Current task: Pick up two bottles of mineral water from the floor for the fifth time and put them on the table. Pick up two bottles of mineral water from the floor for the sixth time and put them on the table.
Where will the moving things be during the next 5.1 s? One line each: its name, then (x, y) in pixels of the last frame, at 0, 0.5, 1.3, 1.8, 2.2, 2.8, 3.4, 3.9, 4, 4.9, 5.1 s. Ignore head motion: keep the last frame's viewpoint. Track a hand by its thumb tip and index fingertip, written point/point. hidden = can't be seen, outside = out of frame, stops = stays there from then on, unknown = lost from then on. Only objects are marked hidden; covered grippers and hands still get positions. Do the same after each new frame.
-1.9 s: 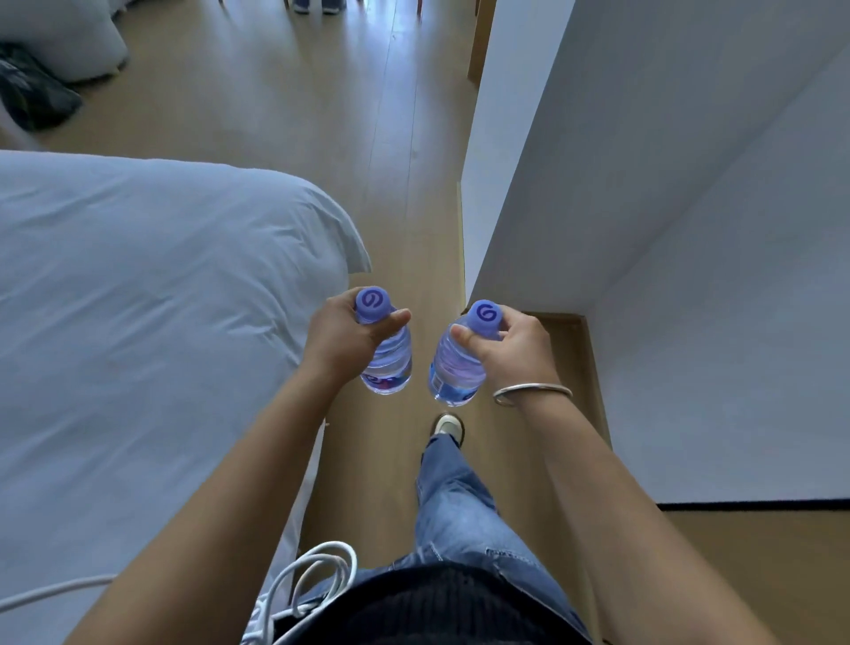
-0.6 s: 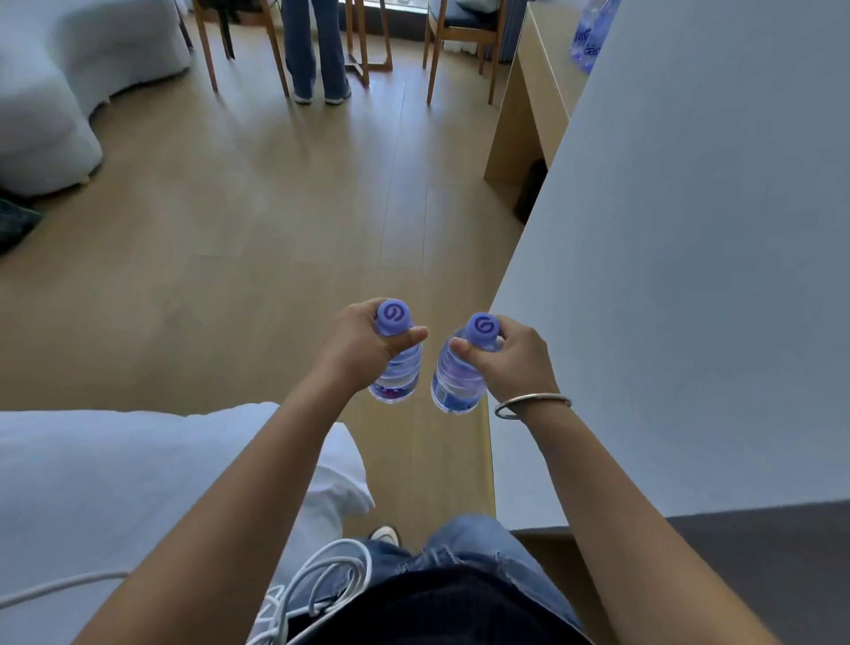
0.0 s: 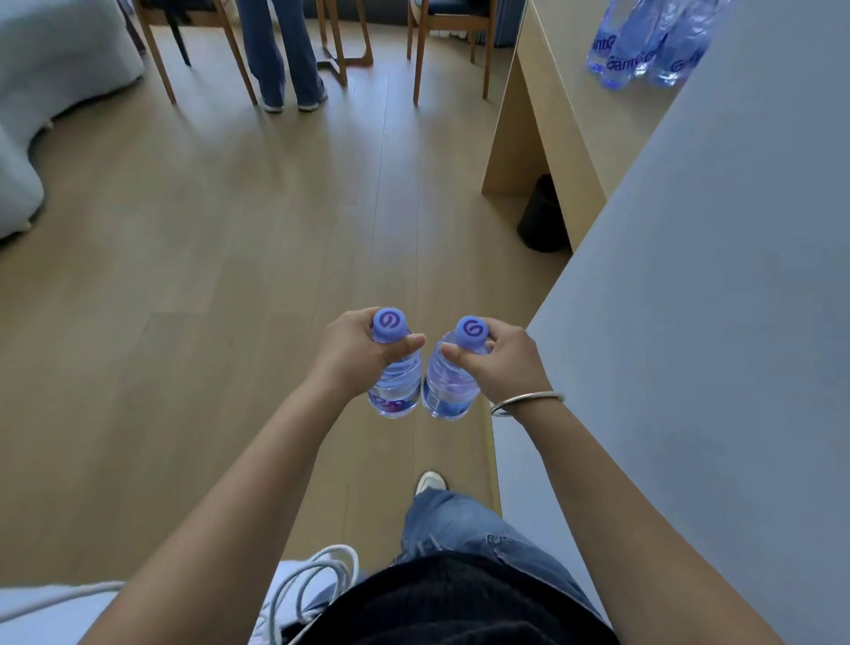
clear water bottle with purple cap: (393, 368) (413, 193) (454, 64) (537, 5) outside (612, 0) (612, 4) (612, 4) (612, 4) hidden hidden
clear water bottle with purple cap: (453, 372) (465, 196) (490, 63) (560, 3) outside outside (613, 2) (613, 2) (613, 2) hidden hidden
left hand: (423, 335)/(405, 340) (435, 154)/(421, 160) (478, 25)/(465, 34) outside outside outside (593, 9)/(600, 13) (553, 57)/(570, 71) (542, 61)/(564, 76) (452, 165)/(458, 158) (464, 216)/(472, 226)
right hand: (442, 340)/(452, 336) (457, 159)/(466, 165) (489, 30)/(496, 33) outside outside outside outside (567, 30)/(579, 44) (547, 45)/(559, 58) (398, 155)/(397, 182) (412, 201)/(406, 234)

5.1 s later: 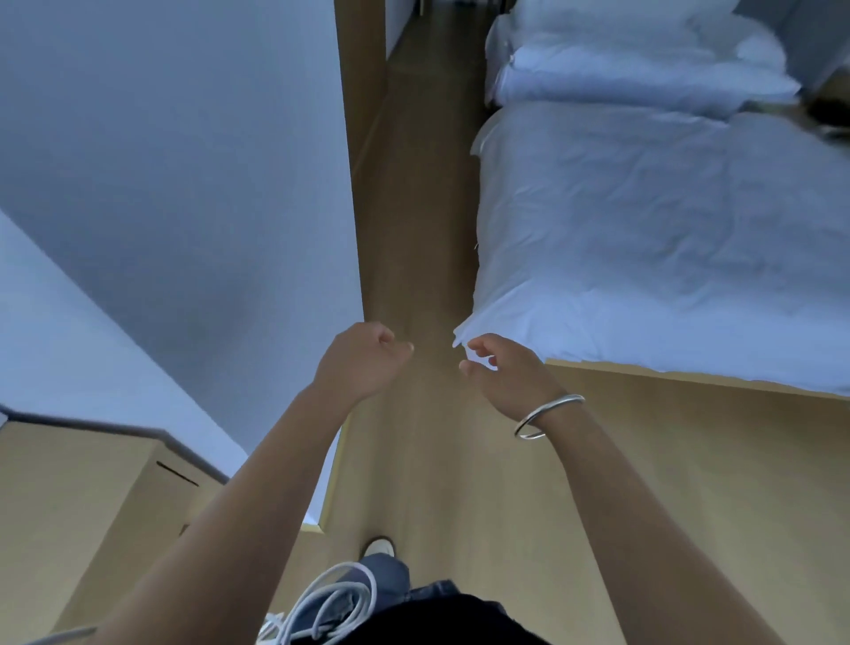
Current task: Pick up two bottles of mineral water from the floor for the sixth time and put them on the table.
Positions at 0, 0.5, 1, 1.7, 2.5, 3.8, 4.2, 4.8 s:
left hand: (407, 341)/(395, 350) (412, 250)/(403, 256) (443, 149)/(431, 152) (447, 88)/(437, 94) (443, 49)/(437, 55) outside outside outside
right hand: (461, 356)/(465, 339) (446, 262)/(455, 254) (475, 153)/(480, 148) (471, 96)/(475, 97) (462, 52)/(465, 56) outside outside outside

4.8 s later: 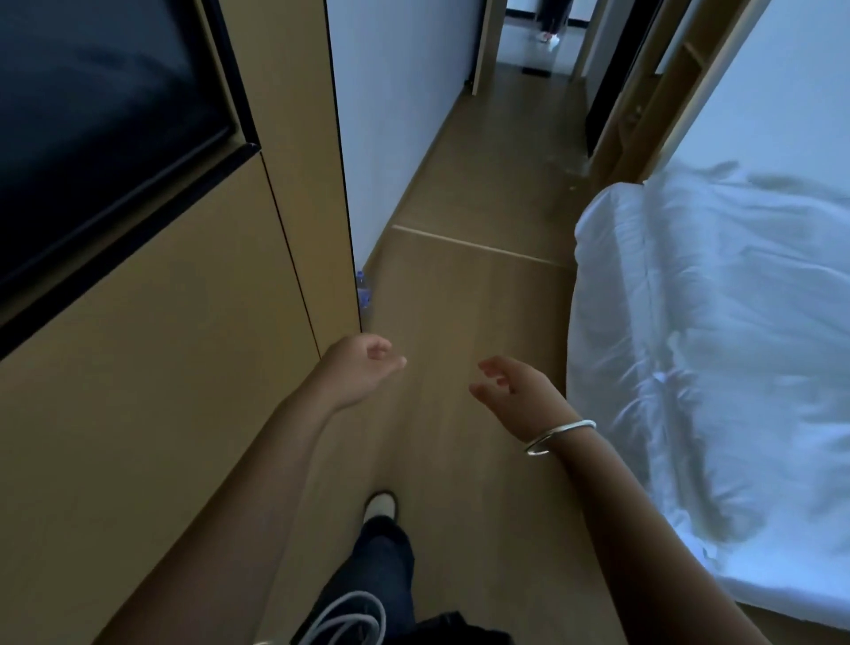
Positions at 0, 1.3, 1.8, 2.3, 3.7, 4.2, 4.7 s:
clear water bottle with purple cap: hidden (340, 313) (340, 313) (340, 313) (348, 309) (372, 253) (376, 158)
clear water bottle with purple cap: (363, 291) (363, 291) (363, 291) (363, 291) (362, 295) (376, 245) (378, 146)
left hand: (404, 354)/(391, 344) (433, 190)/(432, 195) (393, 161)/(392, 165) (374, 165)/(374, 170) (351, 300)/(342, 304) (373, 241)/(362, 245) (373, 140)/(363, 139)
right hand: (469, 381)/(476, 361) (456, 171)/(455, 174) (407, 143)/(409, 151) (390, 164)/(389, 170) (362, 286)/(357, 284) (375, 230)/(370, 230) (379, 113)/(370, 124)

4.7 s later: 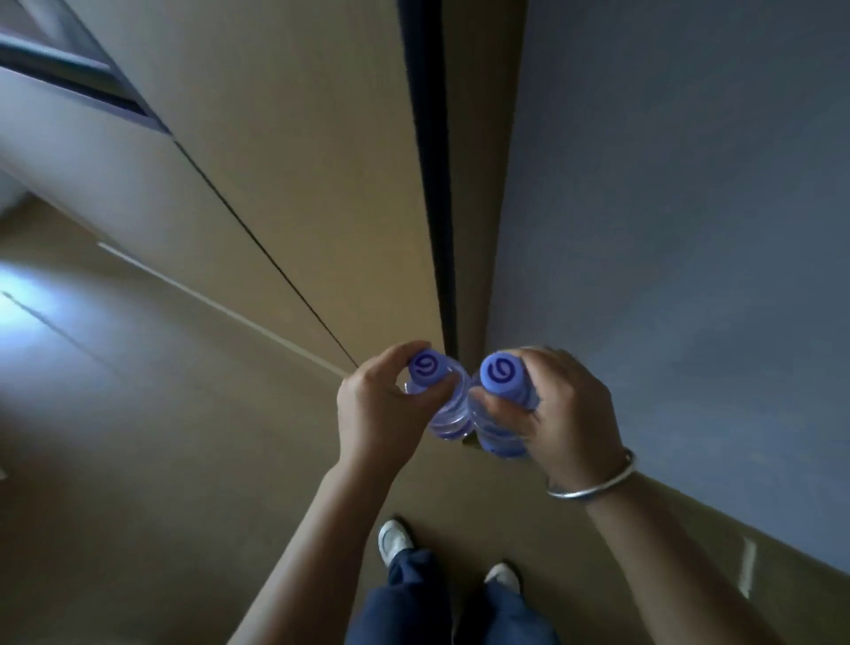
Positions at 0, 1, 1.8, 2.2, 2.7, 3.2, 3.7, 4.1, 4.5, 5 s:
clear water bottle with purple cap: (442, 395) outside outside outside outside outside outside outside outside outside
clear water bottle with purple cap: (502, 406) outside outside outside outside outside outside outside outside outside
left hand: (449, 376)/(430, 347) outside outside outside outside outside outside outside outside outside
right hand: (476, 381)/(496, 368) outside outside outside outside outside outside outside outside outside

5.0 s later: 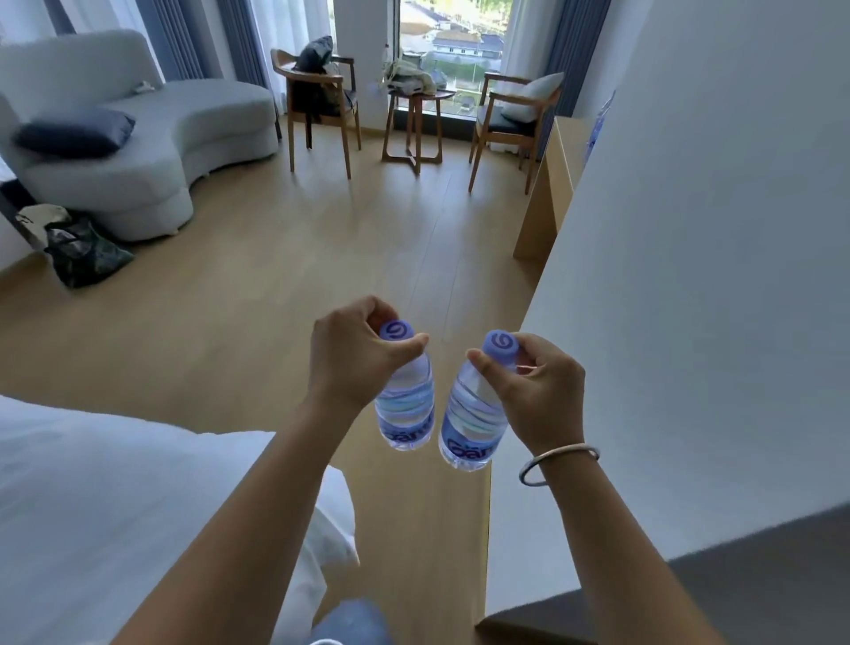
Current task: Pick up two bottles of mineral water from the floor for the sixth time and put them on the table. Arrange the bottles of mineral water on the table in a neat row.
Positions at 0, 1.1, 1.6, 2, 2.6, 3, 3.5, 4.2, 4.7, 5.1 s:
clear water bottle with purple cap: (404, 390) (469, 131) (499, 89) (521, 60) (562, 62) (580, 64) (576, 61) (583, 71) (601, 44) (615, 5)
clear water bottle with purple cap: (478, 404) (498, 154) (526, 130) (542, 107) (577, 103) (584, 110) stops
left hand: (427, 332)/(399, 326) (482, 138)/(471, 131) (512, 99)/(502, 93) (540, 79)/(531, 72) (579, 84)/(573, 77) (595, 87)/(589, 81) (589, 89)/(590, 91) (572, 109)/(584, 117) (579, 95)/(599, 88) (600, 55)/(618, 47)
right hand: (471, 350)/(489, 345) (501, 126)/(508, 132) (531, 103)/(537, 111) (549, 86)/(554, 92) (582, 84)/(587, 89) (590, 95)/(595, 90) (586, 98)/(595, 90) (587, 93)/(594, 91) (612, 58)/(615, 67) (635, 20)/(638, 23)

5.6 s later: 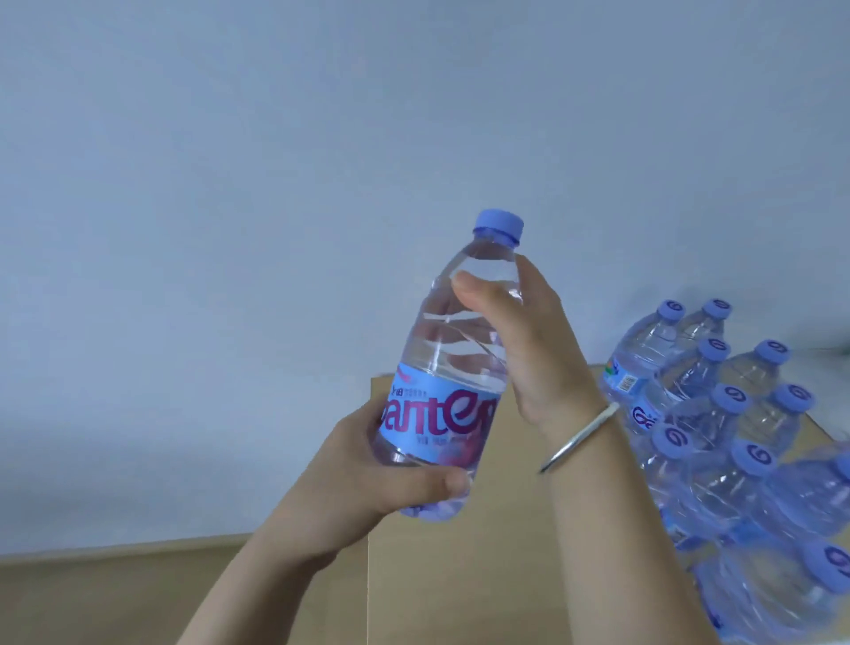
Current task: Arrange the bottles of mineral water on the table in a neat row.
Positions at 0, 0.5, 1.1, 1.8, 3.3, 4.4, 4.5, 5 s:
clear water bottle with purple cap: (452, 366) (419, 346) (391, 349) (394, 348) (404, 339) stops
clear water bottle with purple cap: (643, 351) (643, 351) (643, 351) (643, 351) (539, 347) (439, 342) (441, 342) (441, 353)
left hand: (464, 493)/(453, 447) (445, 438)/(410, 385) (405, 403)/(390, 374) (400, 388)/(388, 373) (499, 420)/(448, 369) (473, 421)/(430, 377) (470, 425)/(439, 379) (474, 440)/(448, 407)
right hand: (452, 281)/(449, 269) (396, 325)/(425, 286) (382, 355)/(397, 328) (384, 360)/(406, 327) (556, 303)/(591, 289) (423, 308)/(443, 287) (428, 309)/(440, 283) (433, 315)/(446, 293)

